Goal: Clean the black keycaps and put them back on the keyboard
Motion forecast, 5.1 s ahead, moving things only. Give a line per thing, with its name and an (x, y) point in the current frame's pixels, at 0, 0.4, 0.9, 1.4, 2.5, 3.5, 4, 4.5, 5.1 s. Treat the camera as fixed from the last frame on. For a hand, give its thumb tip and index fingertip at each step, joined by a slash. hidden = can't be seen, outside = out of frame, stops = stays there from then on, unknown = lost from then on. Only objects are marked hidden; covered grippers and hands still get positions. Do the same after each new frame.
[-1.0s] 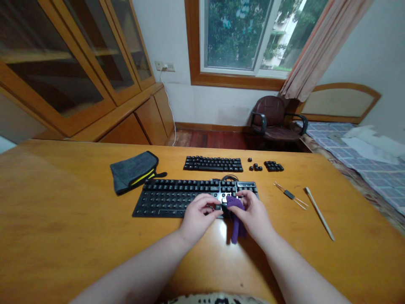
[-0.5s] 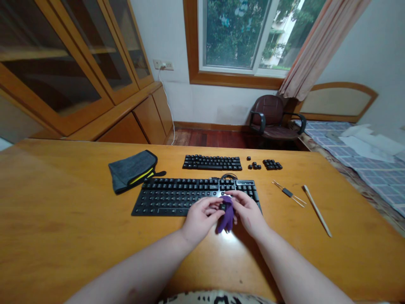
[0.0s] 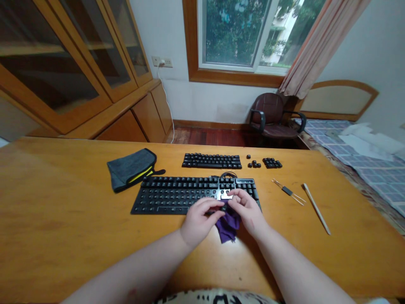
right hand: (229, 201)/(229, 197) (226, 211)/(226, 195) (225, 209)/(224, 209) (225, 208)/(223, 208) (225, 209)/(223, 202) (226, 206)/(226, 208) (222, 212)/(222, 205) (224, 204)/(224, 208) (228, 200)/(227, 202)

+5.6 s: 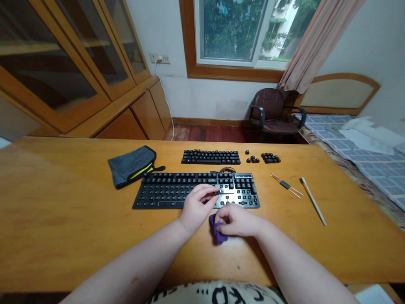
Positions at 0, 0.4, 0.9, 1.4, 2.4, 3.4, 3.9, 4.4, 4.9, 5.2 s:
purple cleaning cloth: (218, 231) (218, 233) (218, 233) (218, 233) (226, 239) (259, 165) (252, 210) (249, 214) (235, 191) (229, 197)
small black keycap: (218, 193) (227, 184) (227, 185) hidden hidden hidden hidden hidden hidden hidden
small black keycap: (247, 152) (247, 152) (247, 152) (247, 152) (247, 152) (249, 151) (243, 159) (236, 170) (227, 185) (229, 185)
left hand: (217, 197)/(220, 191) (224, 187)/(230, 182) (225, 190)/(230, 184) (225, 190)/(230, 187) (217, 180)/(222, 178) (217, 181)/(223, 178) (230, 194)/(234, 185) (232, 198)/(236, 195) (226, 186)/(228, 185) (227, 187)/(227, 186)
right hand: (224, 230)/(221, 232) (223, 232)/(219, 234) (222, 231)/(218, 232) (222, 232)/(218, 232) (238, 219)/(230, 223) (246, 153)/(249, 152) (234, 190)/(232, 188) (233, 199)/(230, 198) (241, 184)/(242, 173) (235, 180)/(235, 177)

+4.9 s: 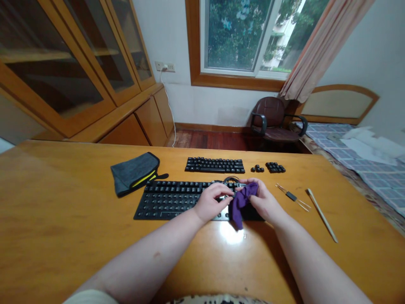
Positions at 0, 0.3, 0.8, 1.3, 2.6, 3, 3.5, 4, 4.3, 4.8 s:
purple cleaning cloth: (241, 203) (234, 209) (231, 210) stops
right hand: (247, 195)/(247, 184) (241, 191)/(241, 188) (239, 199)/(235, 191) (238, 198)/(237, 197) (238, 196)/(235, 191) (237, 198)/(235, 192) (238, 197)/(236, 195) (238, 197)/(236, 195) (239, 196)/(237, 196) (235, 201)/(235, 199)

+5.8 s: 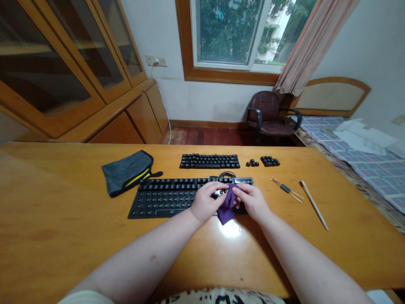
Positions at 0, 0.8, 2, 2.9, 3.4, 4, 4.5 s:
purple cleaning cloth: (227, 207) (255, 182) (254, 182) (254, 183) (256, 183) (301, 190) (299, 187)
left hand: (225, 193)/(229, 188) (222, 191)/(226, 186) (221, 192)/(223, 192) (222, 196)/(225, 196) (226, 195)/(227, 195) (225, 193)/(229, 192) (226, 194)/(229, 192)
right hand: (233, 189)/(233, 196) (273, 168)/(269, 169) (270, 168)/(267, 171) (267, 169)/(264, 173) (271, 171)/(267, 170) (286, 163)/(286, 158) (280, 166)/(278, 159)

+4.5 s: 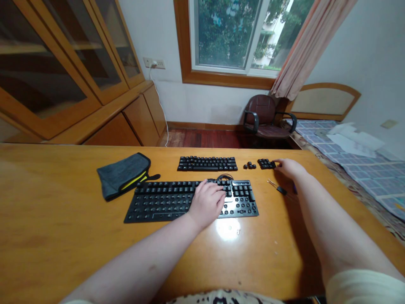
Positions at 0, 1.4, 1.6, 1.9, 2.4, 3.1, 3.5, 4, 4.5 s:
purple cleaning cloth: (295, 189) (245, 202) (244, 200) (237, 201) (232, 205) (232, 209) (235, 204) (234, 203) (232, 206)
long black keycap: (273, 165) (232, 197) (232, 196) (230, 194) (226, 195) (228, 192) (225, 188) (228, 192) (228, 195)
left hand: (224, 197)/(227, 195) (230, 199)/(228, 186) (229, 199)/(228, 188) (229, 197)/(226, 188) (227, 198)/(221, 193) (227, 194)/(225, 185) (224, 190)/(222, 183) (225, 192)/(223, 176) (224, 196)/(226, 180)
right hand: (277, 168)/(274, 162) (246, 198)/(242, 190) (245, 193)/(244, 192) (242, 193)/(234, 187) (230, 204)/(227, 191) (233, 198)/(229, 194) (238, 191)/(237, 183) (233, 196)/(230, 188) (230, 200)/(226, 192)

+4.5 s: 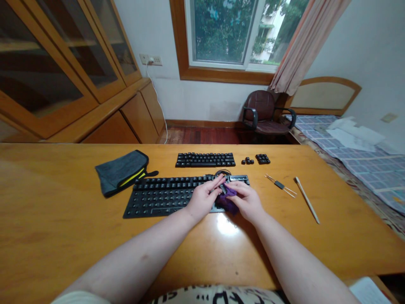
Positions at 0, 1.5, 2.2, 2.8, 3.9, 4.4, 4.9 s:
purple cleaning cloth: (229, 200) (232, 199) (237, 198) (233, 202) (264, 209) (261, 205) (258, 202)
long black keycap: (223, 188) (226, 192) (227, 192) (227, 192) (251, 202) stops
left hand: (221, 190)/(223, 174) (225, 197)/(226, 181) (227, 198)/(221, 180) (221, 195)/(227, 185) (224, 196)/(229, 188) (228, 201)/(228, 183) (229, 206)/(226, 182)
right hand: (227, 194)/(223, 187) (229, 189)/(227, 190) (238, 182)/(235, 189) (226, 192)/(226, 189) (252, 197)/(255, 201) (249, 198)/(256, 203) (249, 198)/(256, 203)

